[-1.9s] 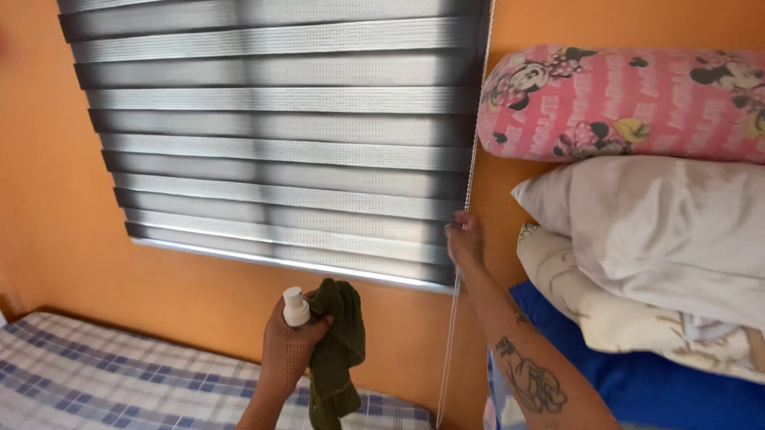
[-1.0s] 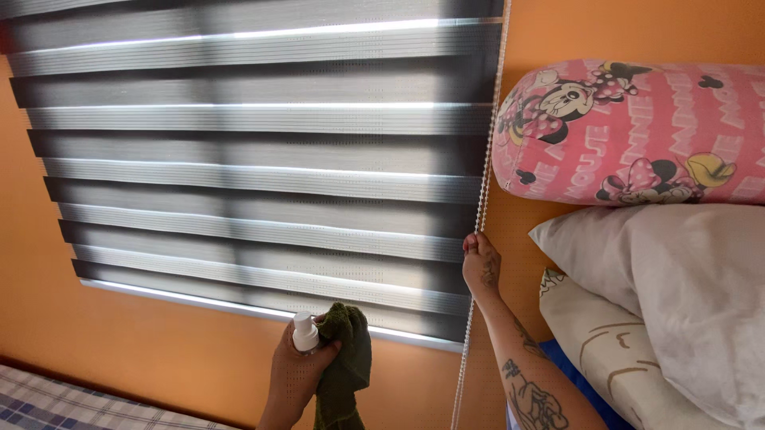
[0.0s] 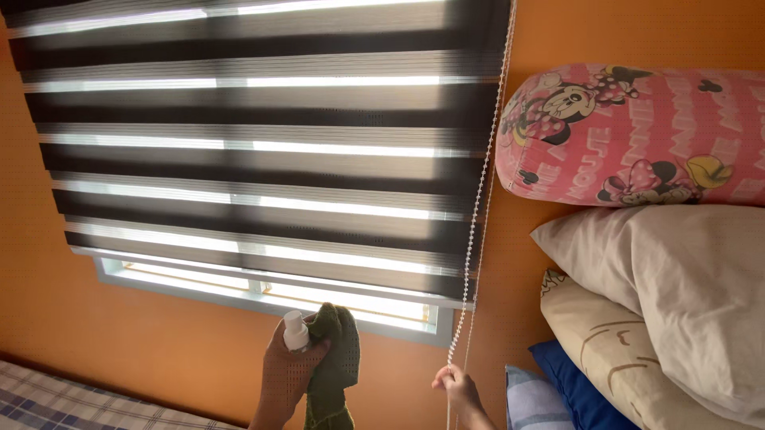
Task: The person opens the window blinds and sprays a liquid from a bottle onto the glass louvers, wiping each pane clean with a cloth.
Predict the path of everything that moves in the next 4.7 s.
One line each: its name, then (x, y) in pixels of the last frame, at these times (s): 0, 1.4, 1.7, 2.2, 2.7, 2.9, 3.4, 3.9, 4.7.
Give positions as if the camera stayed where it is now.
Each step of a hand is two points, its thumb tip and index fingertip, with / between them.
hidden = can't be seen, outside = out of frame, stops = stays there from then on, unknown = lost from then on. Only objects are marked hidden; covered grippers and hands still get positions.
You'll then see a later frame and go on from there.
small white spray bottle: (295, 333) (248, 323) (240, 326) (244, 313) (242, 271) (231, 267) (220, 279) (200, 251) (203, 261)
dark green cloth: (333, 361) (290, 345) (284, 352) (285, 352) (288, 318) (277, 316) (267, 318) (253, 305) (255, 315)
black and grey striped blind: (265, 143) (232, 107) (231, 104) (203, 102) (203, 102) (198, 86) (213, 71) (228, 76) (216, 63)
white beaded pull chain: (477, 215) (481, 185) (488, 191) (481, 200) (472, 169) (475, 167) (466, 165) (487, 166) (479, 172)
left hand: (328, 339)/(317, 319) (282, 329)/(264, 308) (276, 335)/(259, 314) (280, 320)/(263, 303) (281, 280)/(262, 260) (270, 276)/(250, 256) (258, 286)/(239, 274) (238, 260)/(218, 249) (241, 271)/(220, 261)
right hand: (445, 373)/(440, 379) (442, 362)/(443, 366) (435, 380)/(443, 374) (458, 254)/(455, 253) (472, 128)/(460, 144) (475, 153)/(466, 172) (450, 283)/(443, 295) (468, 181)/(463, 183) (467, 238)/(462, 250)

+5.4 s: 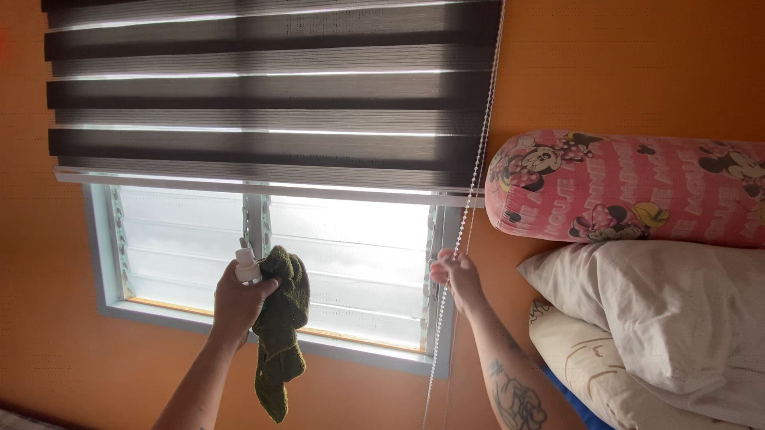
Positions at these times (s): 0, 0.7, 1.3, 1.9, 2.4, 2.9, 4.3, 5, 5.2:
small white spray bottle: (247, 269) (248, 281) (246, 287) (242, 289) (243, 299) (252, 301) (275, 305) (258, 303) (249, 298)
dark green cloth: (281, 325) (282, 335) (280, 340) (276, 344) (277, 353) (284, 351) (303, 341) (288, 327) (278, 323)
black and grey striped blind: (269, 98) (275, 93) (281, 85) (288, 82) (301, 109) (301, 109) hidden hidden hidden
white beaded pull chain: (465, 215) (462, 226) (459, 235) (465, 235) (469, 264) stops
metal louver lever: (432, 272) (432, 272) (432, 272) (432, 272) (432, 272) (430, 275) (423, 316) (431, 314) (431, 314)
frosted glass louver: hidden (353, 196) (353, 196) (353, 196) (353, 196) (353, 196) (354, 195) (371, 196) (371, 196)
frosted glass louver: hidden (351, 230) (351, 230) (351, 230) (351, 230) (351, 230) (349, 226) (372, 230) (372, 230)
frosted glass louver: hidden (349, 262) (349, 262) (349, 262) (349, 262) (349, 262) (348, 257) (370, 259) (370, 259)
frosted glass louver: hidden (348, 292) (348, 292) (348, 292) (348, 292) (348, 292) (348, 286) (370, 286) (370, 286)
left hand: (279, 282)/(262, 269) (279, 292)/(265, 279) (274, 299)/(257, 286) (271, 302)/(254, 290) (272, 312)/(256, 301) (281, 312)/(263, 301) (298, 313)/(287, 301) (282, 306)/(269, 301) (272, 301)/(259, 297)
right hand: (444, 256)/(440, 254) (447, 325)/(444, 334) (434, 329)/(432, 325) (457, 280)/(449, 292) (456, 291)/(481, 275) (432, 288)/(433, 272) (418, 336)/(417, 322) (328, 304)/(325, 306) (312, 291)/(308, 292)

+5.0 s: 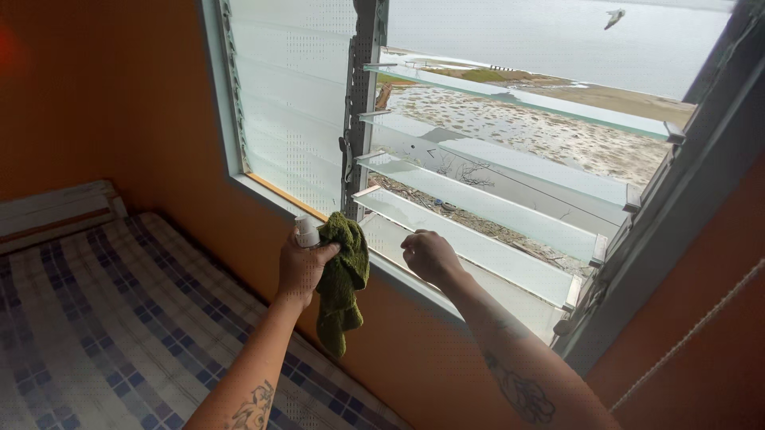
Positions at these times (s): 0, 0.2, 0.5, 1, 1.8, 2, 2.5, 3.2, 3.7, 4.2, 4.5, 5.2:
small white spray bottle: (306, 234) (297, 222) (288, 189) (287, 149) (282, 162) (282, 163) (296, 147) (291, 114) (285, 121) (335, 103) (312, 94) (286, 42)
dark green cloth: (342, 277) (330, 267) (321, 232) (303, 188) (307, 194) (308, 194) (323, 186) (314, 143) (293, 134) (350, 143) (350, 133) (307, 103)
metal louver lever: (344, 153) (344, 153) (344, 153) (351, 111) (356, 179) (357, 179) hidden hidden hidden hidden hidden hidden
frosted glass louver: (293, 78) (293, 78) (293, 78) (293, 78) (290, 31) (302, 36) (295, 37) stops
frosted glass louver: (293, 116) (293, 116) (293, 116) (293, 116) (295, 72) (303, 79) stops
frosted glass louver: (293, 146) (293, 146) (293, 146) (293, 146) (306, 115) (308, 122) stops
frosted glass louver: (294, 171) (294, 171) (294, 171) (294, 171) (304, 144) stops
left hand: (337, 246)/(323, 233) (327, 234)/(312, 223) (316, 201)/(305, 187) (305, 162)/(303, 152) (304, 170)/(293, 160) (305, 171)/(294, 163) (319, 158)/(312, 146) (306, 128)/(312, 113) (289, 137)/(289, 124) (341, 122)/(341, 109) (328, 110)/(311, 78) (290, 58)/(290, 28)
right hand: (409, 253)/(405, 252) (390, 227)/(385, 227) (364, 194)/(359, 190) (347, 127)/(348, 111) (345, 205)/(349, 202) (353, 211)/(354, 204) (331, 167)/(331, 159) (336, 103)/(332, 103) (314, 99)/(310, 101) (357, 149)/(364, 127) (355, 144)/(351, 132) (311, 104)/(305, 83)

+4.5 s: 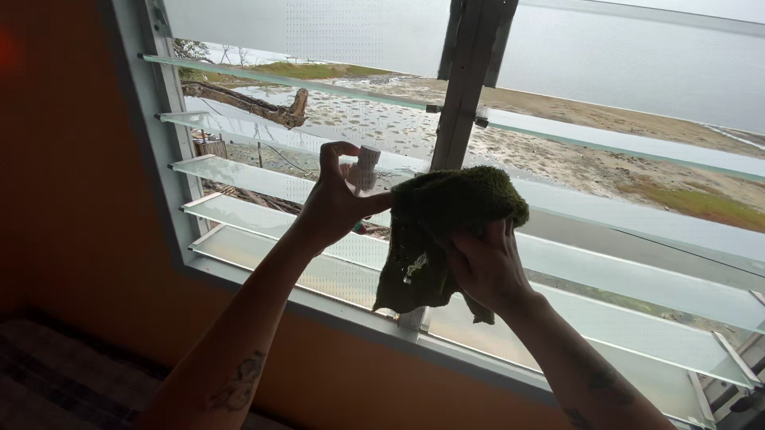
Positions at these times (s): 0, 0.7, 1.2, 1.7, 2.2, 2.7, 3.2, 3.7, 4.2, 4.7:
small white spray bottle: (362, 173) (303, 91) (318, 75) (332, 60) (347, 53) (334, 53) (320, 61) (342, 70) (191, 70) (257, 113)
dark green cloth: (440, 233) (386, 202) (342, 196) (351, 191) (382, 174) (408, 178) (393, 166) (395, 164) (386, 172) (371, 175)
left hand: (395, 198)/(355, 148) (311, 116)/(313, 70) (306, 88)/(325, 57) (328, 84)/(332, 49) (346, 81)/(346, 42) (341, 77)/(336, 32) (328, 83)/(322, 42) (345, 91)/(345, 53) (201, 89)/(189, 52) (260, 131)/(258, 100)
right hand: (449, 249)/(446, 234) (389, 201)/(383, 171) (343, 190)/(339, 159) (355, 184)/(353, 149) (384, 172)/(380, 140) (408, 173)/(403, 145) (397, 155)/(398, 116) (402, 159)/(406, 121) (392, 164)/(386, 130) (377, 168)/(374, 135)

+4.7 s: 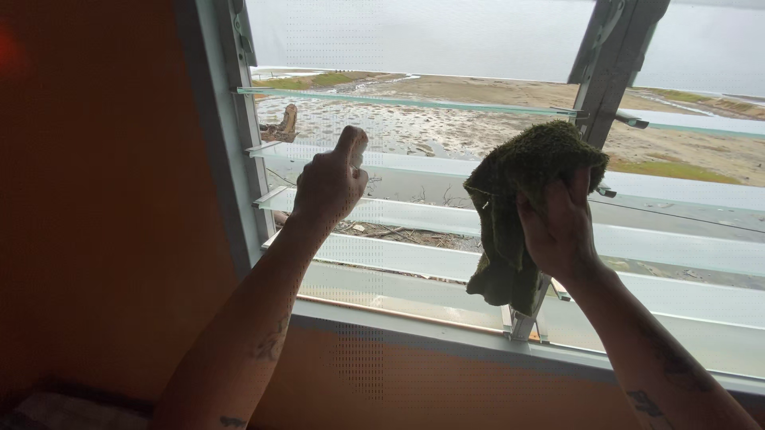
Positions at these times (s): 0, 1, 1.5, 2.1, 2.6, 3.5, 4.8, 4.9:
small white spray bottle: (359, 152) (300, 221) (287, 221) (290, 215) (221, 238) (364, 205) (181, 239) (197, 238)
dark green cloth: (524, 205) (506, 245) (532, 188) (403, 158) (284, 156) (465, 197) (251, 164) (250, 174)
left hand: (361, 170)/(360, 138) (313, 229)/(305, 204) (302, 226)/(282, 193) (304, 225)/(290, 187) (242, 241)/(222, 202) (378, 214)/(366, 173) (206, 247)/(185, 204) (217, 244)/(199, 205)
right hand: (526, 197)/(528, 164) (507, 255)/(507, 231) (504, 121)/(524, 101) (333, 96)/(351, 118) (223, 101)/(243, 113) (492, 123)/(488, 118) (280, 120)/(262, 115) (280, 117)/(256, 126)

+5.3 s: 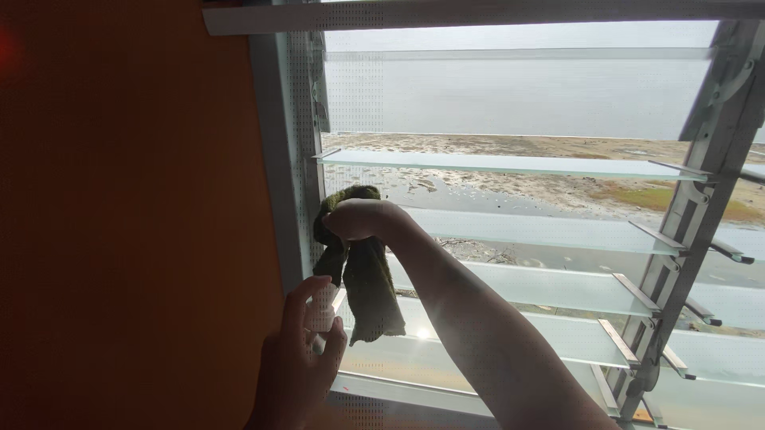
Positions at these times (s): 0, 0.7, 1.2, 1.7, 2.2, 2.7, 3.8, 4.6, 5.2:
small white spray bottle: (319, 312) (353, 307) (436, 301) (468, 310) (467, 320) (406, 344) (328, 342) (322, 354) (392, 302)
dark green cloth: (361, 263) (357, 255) (548, 274) (597, 287) (585, 317) (524, 251) (397, 333) (350, 313) (549, 337)
left hand: (340, 323)/(322, 282) (373, 321)/(354, 275) (451, 312)/(435, 270) (484, 323)/(470, 274) (485, 333)/(470, 282) (423, 358)/(408, 310) (347, 349)/(328, 310) (346, 357)/(324, 317) (408, 312)/(394, 275)
right hand: (338, 228)/(342, 231) (330, 225)/(330, 229) (522, 215)/(525, 222) (594, 256)/(610, 238) (624, 265)/(615, 254) (565, 229)/(557, 212) (379, 284)/(386, 282) (320, 272)/(328, 268) (515, 298)/(525, 300)

